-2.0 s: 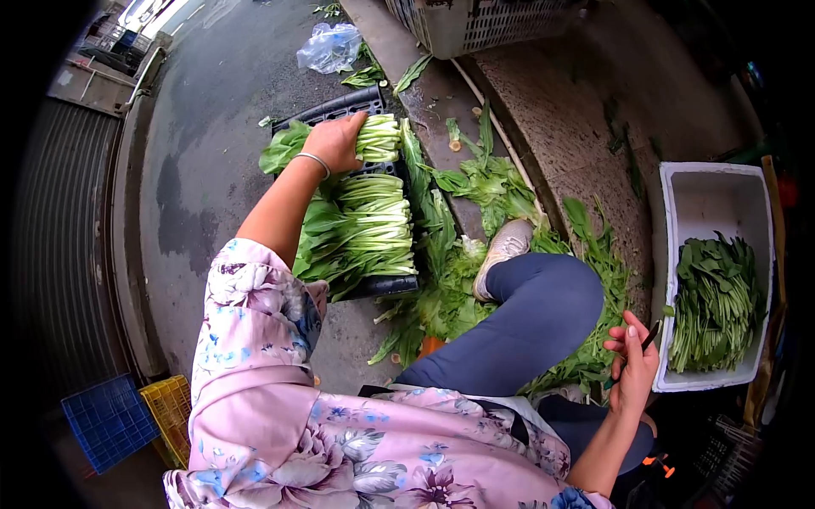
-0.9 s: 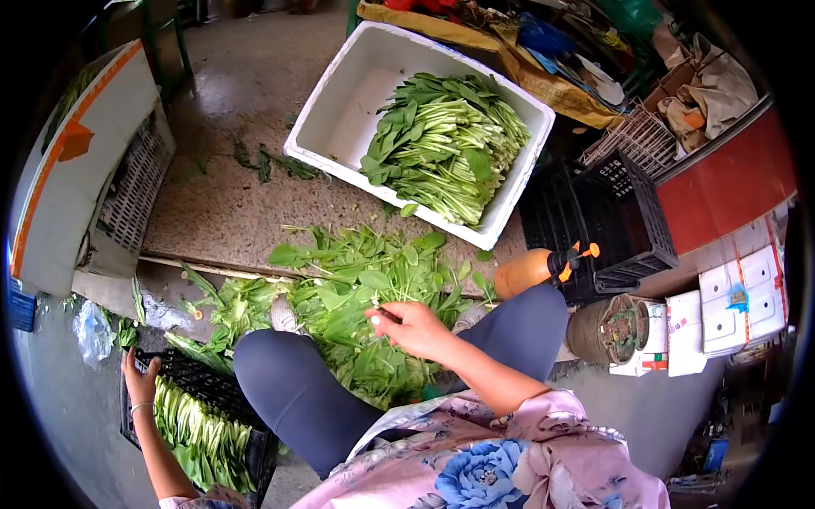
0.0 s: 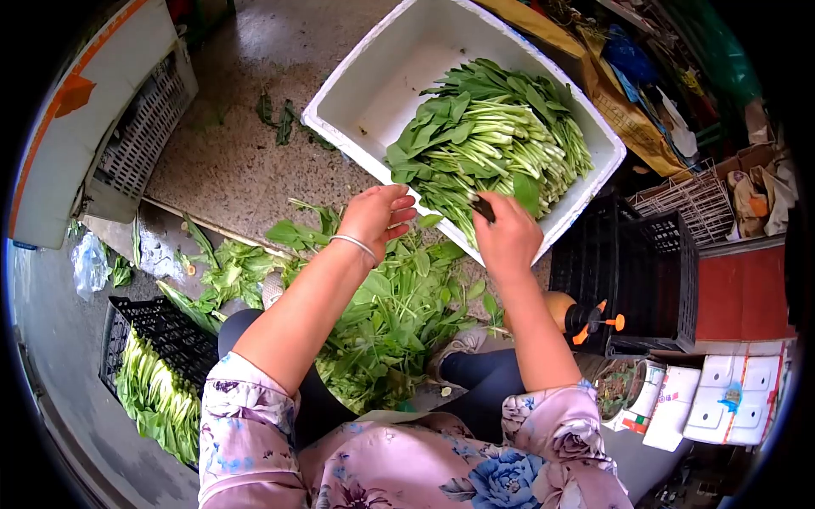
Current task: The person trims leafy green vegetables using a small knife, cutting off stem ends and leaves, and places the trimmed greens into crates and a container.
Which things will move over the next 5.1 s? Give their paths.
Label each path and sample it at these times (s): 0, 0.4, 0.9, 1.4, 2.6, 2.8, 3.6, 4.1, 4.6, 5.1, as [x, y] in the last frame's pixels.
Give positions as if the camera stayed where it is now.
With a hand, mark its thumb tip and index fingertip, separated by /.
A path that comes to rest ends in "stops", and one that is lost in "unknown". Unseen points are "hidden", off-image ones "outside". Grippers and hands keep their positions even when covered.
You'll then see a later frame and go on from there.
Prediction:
small knife with green handle: [484, 209] [450, 166] [460, 252] [466, 139] [476, 137] [477, 137] [487, 199] [472, 223] [484, 203] [510, 106]
bunch of leafy greens: hidden hidden hidden hidden [379, 240] [384, 191] [419, 177] [423, 181] [427, 180] [435, 178]
left hand: [405, 187]/[406, 191] [394, 169]/[402, 173] [405, 174]/[406, 178] [429, 159]/[429, 149] [408, 260]/[413, 258] [412, 209]/[413, 197] [433, 179]/[444, 186] [446, 185]/[448, 188] [452, 177]/[453, 187] [461, 187]/[461, 190]
right hand: [478, 208]/[484, 194] [456, 172]/[461, 168] [446, 252]/[454, 246] [465, 141]/[473, 107] [472, 143]/[478, 108] [470, 144]/[478, 106] [471, 191]/[487, 178] [458, 218]/[465, 196] [475, 201]/[483, 195] [496, 116]/[513, 94]

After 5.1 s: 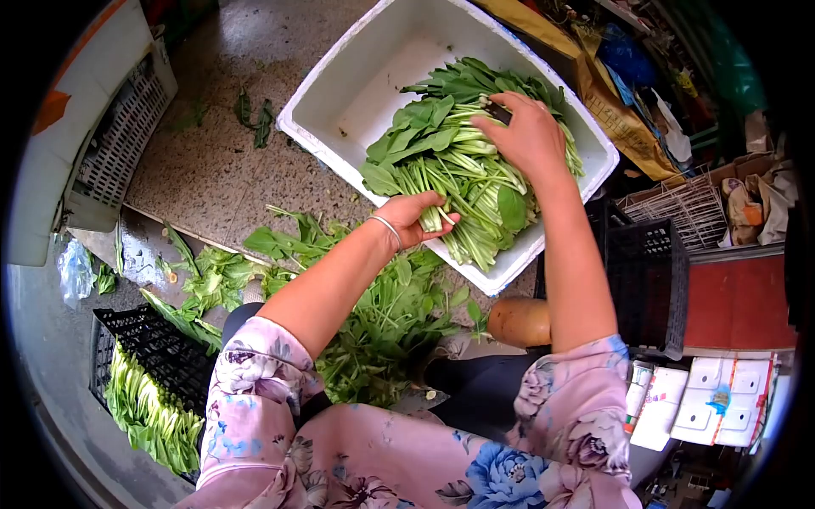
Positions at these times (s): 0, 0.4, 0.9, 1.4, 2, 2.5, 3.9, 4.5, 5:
small knife with green handle: [498, 113] [481, 116] [462, 119] [459, 130] [435, 192] [459, 179] [460, 224] [467, 198] [401, 211]
bunch of leafy greens: [415, 188] [407, 188] [395, 172] [409, 166] [389, 151] [406, 167] [392, 172] [398, 168] [301, 133]
left hand: [442, 198]/[443, 201] [436, 201]/[435, 204] [424, 178]/[422, 177] [436, 171]/[435, 163] [406, 141]/[435, 154] [427, 168]/[436, 171] [407, 172]/[423, 180] [413, 174]/[429, 179] [343, 162]/[341, 144]
right hand: [482, 125]/[502, 100] [465, 159]/[467, 101] [474, 134]/[475, 104] [472, 144]/[473, 121] [422, 199]/[441, 158] [436, 179]/[449, 164] [438, 176]/[441, 184] [435, 186]/[435, 188] [353, 166]/[359, 138]

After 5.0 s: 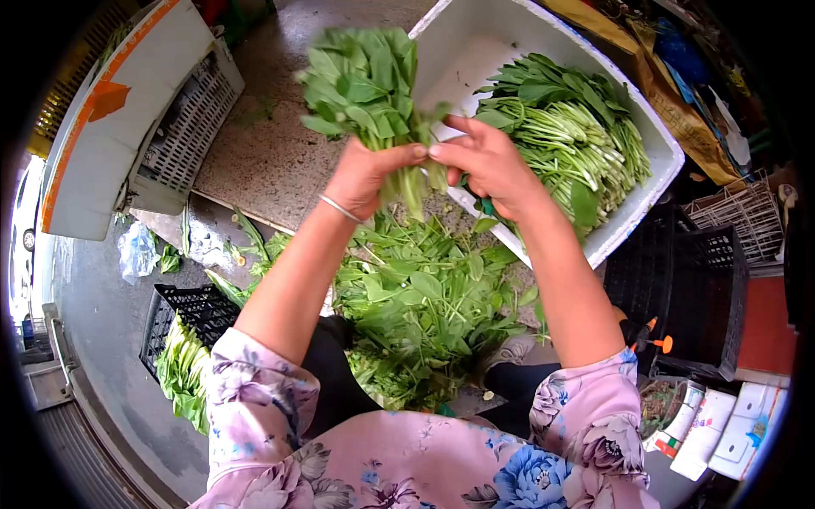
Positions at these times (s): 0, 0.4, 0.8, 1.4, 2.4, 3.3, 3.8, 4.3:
small knife with green handle: [479, 199] [326, 166] [321, 194] [334, 125] [406, 286] [395, 302] [391, 311] [376, 303]
bunch of leafy greens: [379, 121] [286, 153] [294, 176] [281, 178] [324, 230] stops
left hand: [422, 149]/[420, 133] [321, 181]/[311, 162] [316, 204]/[310, 191] [298, 181]/[329, 146] [295, 210]/[336, 187] [292, 217]/[325, 192] [290, 211]/[330, 185] [304, 212]/[339, 185]
right hand: [433, 152]/[436, 127] [305, 184]/[307, 159] [312, 203]/[316, 191] [311, 166]/[326, 154] [387, 293]/[395, 221] [382, 315]/[397, 247] [376, 329]/[396, 257] [365, 321]/[380, 254]

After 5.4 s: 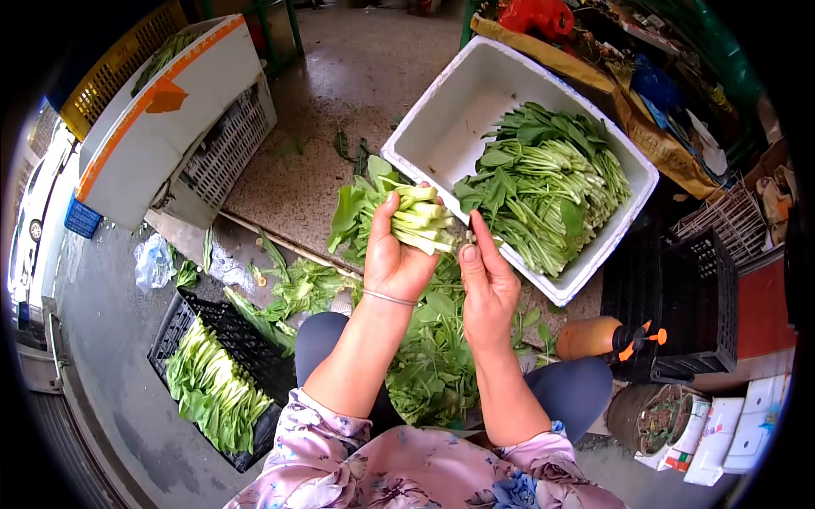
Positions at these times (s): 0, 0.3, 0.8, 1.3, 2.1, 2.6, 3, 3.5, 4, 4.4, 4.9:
small knife with green handle: [470, 238] [447, 249] [451, 230] [464, 235] [477, 267] [461, 282] [453, 267] [468, 271] [475, 313] [456, 336] hidden
bunch of leafy greens: [392, 214] [390, 212] [393, 217] [403, 220] [399, 222] [389, 214] [412, 225] [409, 225] [321, 206] [144, 333] [193, 353]
left hand: [389, 197]/[414, 186] [388, 196]/[410, 186] [398, 203]/[415, 193] [418, 208]/[429, 206] [420, 208]/[429, 205] [420, 208]/[429, 203] [417, 207]/[441, 201] [409, 203]/[429, 195] [363, 182]/[378, 178] [160, 291]/[168, 285] [188, 353]/[198, 343]
right hand: [466, 249]/[473, 218] [440, 259]/[448, 215] [447, 238]/[452, 210] [465, 244]/[472, 210] [475, 272]/[480, 238] [464, 264]/[457, 240] [449, 278]/[467, 242] [460, 282]/[477, 249] [483, 269]/[485, 247] [447, 292]/[445, 276] [450, 318]/[448, 303]

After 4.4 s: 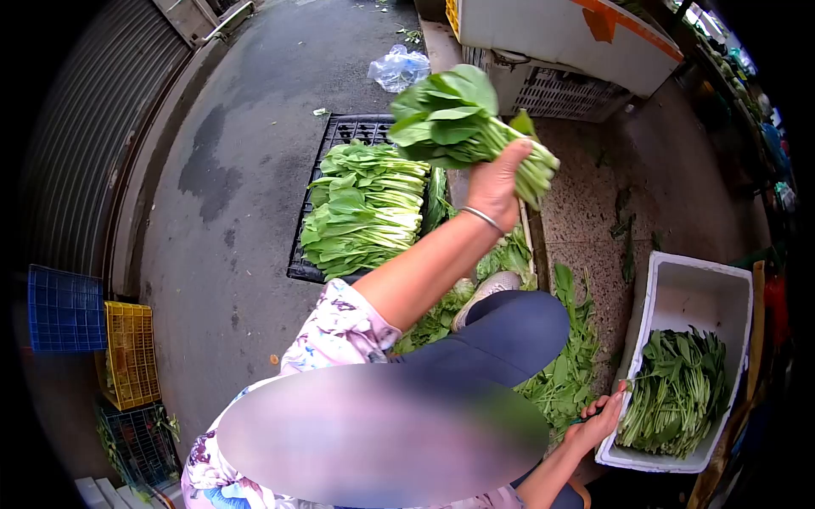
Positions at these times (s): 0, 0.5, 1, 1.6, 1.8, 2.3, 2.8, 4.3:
small knife with green handle: [588, 416] hidden hidden [633, 422] [630, 415] [645, 418] [646, 418] [704, 351]
bunch of leafy greens: [474, 134] [373, 162] [449, 240] hidden hidden hidden hidden hidden
bunch of leafy greens: hidden hidden hidden hidden hidden hidden [662, 379] [670, 352]
left hand: [531, 141]/[533, 144] [374, 158]/[388, 162] [534, 178]/[512, 159] [632, 378]/[631, 367] [640, 374]/[635, 371] [661, 376]/[644, 380] [654, 395]/[651, 397] [679, 370]/[676, 372]
right hand: [623, 393]/[625, 381] [598, 404]/[601, 392] [640, 433]/[639, 427] [667, 402]/[657, 397] [661, 397]/[654, 394] [652, 401]/[648, 400] [648, 402]/[645, 400] [700, 364]/[708, 348]

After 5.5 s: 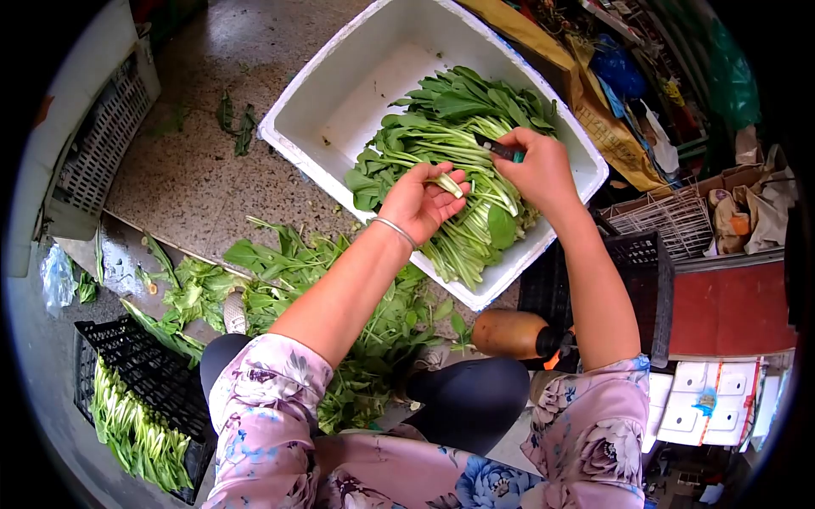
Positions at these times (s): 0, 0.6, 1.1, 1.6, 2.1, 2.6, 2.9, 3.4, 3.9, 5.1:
small knife with green handle: [499, 149] [478, 137] [494, 140] [479, 157] [511, 154] [575, 182] [493, 241] hidden hidden [479, 351]
bunch of leafy greens: [414, 168] [413, 170] [418, 167] [422, 162] [412, 166] [417, 158] [387, 192] [344, 245] [339, 261] [422, 343]
left hand: [438, 169]/[448, 168] [437, 167]/[438, 173] [444, 167]/[452, 169] [434, 149]/[456, 164] [434, 166]/[439, 170] [447, 163]/[449, 158] [433, 207]/[433, 195] [404, 240]/[433, 229] [395, 259]/[424, 262] [429, 366]/[431, 329]
right hand: [501, 160]/[503, 148] [485, 138]/[480, 133] [488, 151]/[494, 146] [466, 171]/[474, 171] [489, 156]/[495, 162] [551, 167]/[533, 155] [565, 199]/[546, 179] [466, 219]/[440, 207] [406, 284]/[429, 253] [443, 359]/[455, 312]

